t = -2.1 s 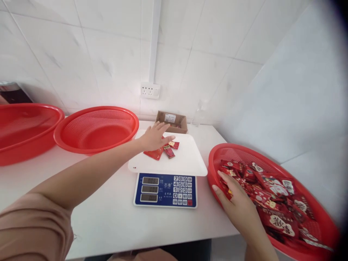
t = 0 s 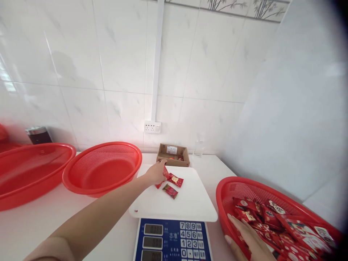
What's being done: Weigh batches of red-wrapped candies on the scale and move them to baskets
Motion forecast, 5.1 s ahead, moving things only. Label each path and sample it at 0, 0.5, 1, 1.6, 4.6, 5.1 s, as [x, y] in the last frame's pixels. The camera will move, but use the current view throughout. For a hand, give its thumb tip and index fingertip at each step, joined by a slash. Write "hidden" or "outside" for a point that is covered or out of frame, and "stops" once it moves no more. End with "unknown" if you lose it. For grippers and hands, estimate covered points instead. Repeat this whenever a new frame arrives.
first bunch of red-wrapped candies: [169, 181] [173, 194] [173, 191] [179, 184] [104, 176] [104, 176]
left hand: [168, 173]/[167, 166] [171, 204]/[174, 196] [170, 205]/[175, 195] [180, 187]/[179, 181] unknown

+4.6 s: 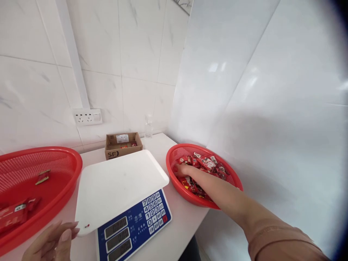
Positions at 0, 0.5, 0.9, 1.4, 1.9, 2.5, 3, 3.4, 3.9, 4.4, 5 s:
second bunch of red-wrapped candies: hidden [181, 159] [173, 148] [131, 169] [123, 177] [122, 178] [122, 177] [121, 175] [122, 180] stops

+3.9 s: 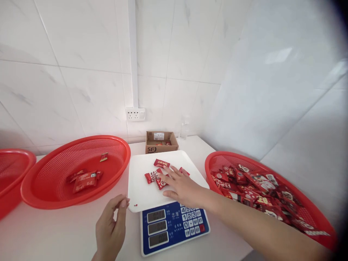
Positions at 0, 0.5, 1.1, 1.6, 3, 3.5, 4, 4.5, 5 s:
small orange-red wrapped candy: hidden hidden hidden hidden hidden hidden [218, 154] [166, 164] [153, 165]
right hand: [162, 192]/[158, 174] [165, 186]/[164, 166] [165, 196]/[159, 183] [169, 181]/[165, 165] [230, 193]/[222, 184] unknown

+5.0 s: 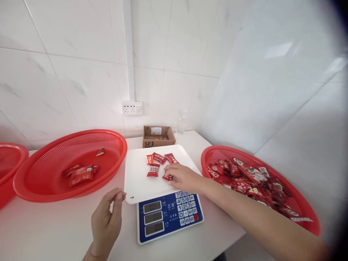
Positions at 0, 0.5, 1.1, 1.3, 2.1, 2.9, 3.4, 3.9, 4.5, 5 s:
second bunch of red-wrapped candies: [162, 166] [160, 165] [163, 167] [163, 165] [162, 166] [162, 167] [162, 167] [162, 168] [163, 168] [160, 177]
small orange-red wrapped candy: [150, 159] [150, 159] [157, 159] stops
right hand: [168, 182]/[164, 180] [162, 172]/[155, 164] [163, 163]/[156, 157] [170, 160]/[161, 155] [166, 161]/[163, 161] [145, 173]/[145, 164] [168, 184]/[161, 163] [167, 179]/[159, 167] [172, 165]/[171, 160] [117, 157]/[108, 136]

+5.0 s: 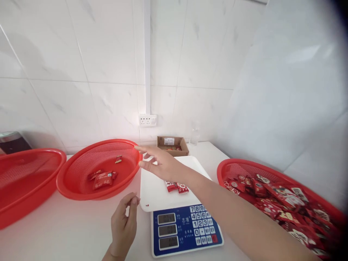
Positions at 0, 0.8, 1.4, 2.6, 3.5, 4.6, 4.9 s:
second bunch of red-wrapped candies: [176, 186] [171, 178] [174, 178] [177, 179] [177, 177] [180, 177] [180, 177]
left hand: [134, 200]/[135, 196] [136, 200]/[138, 197] [137, 200]/[138, 198] [136, 200]/[137, 197] [137, 200]/[137, 197] [176, 172]/[174, 168] [173, 168]/[172, 164]
right hand: [139, 164]/[132, 146] [164, 188]/[168, 177] [164, 190]/[163, 178] [184, 192]/[177, 167] [180, 187]/[175, 174] [249, 230]/[239, 207] [249, 231]/[238, 209]

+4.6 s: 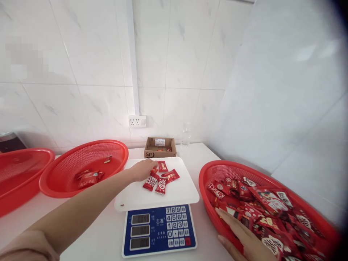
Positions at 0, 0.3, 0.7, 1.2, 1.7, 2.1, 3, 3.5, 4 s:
left hand: [156, 173]/[156, 169] [154, 169]/[155, 165] [157, 171]/[158, 168] [175, 182]/[175, 170] [172, 174]/[172, 167] [135, 145]/[144, 141] [150, 180]/[151, 173] [150, 179]/[158, 169] [157, 186]/[163, 182]

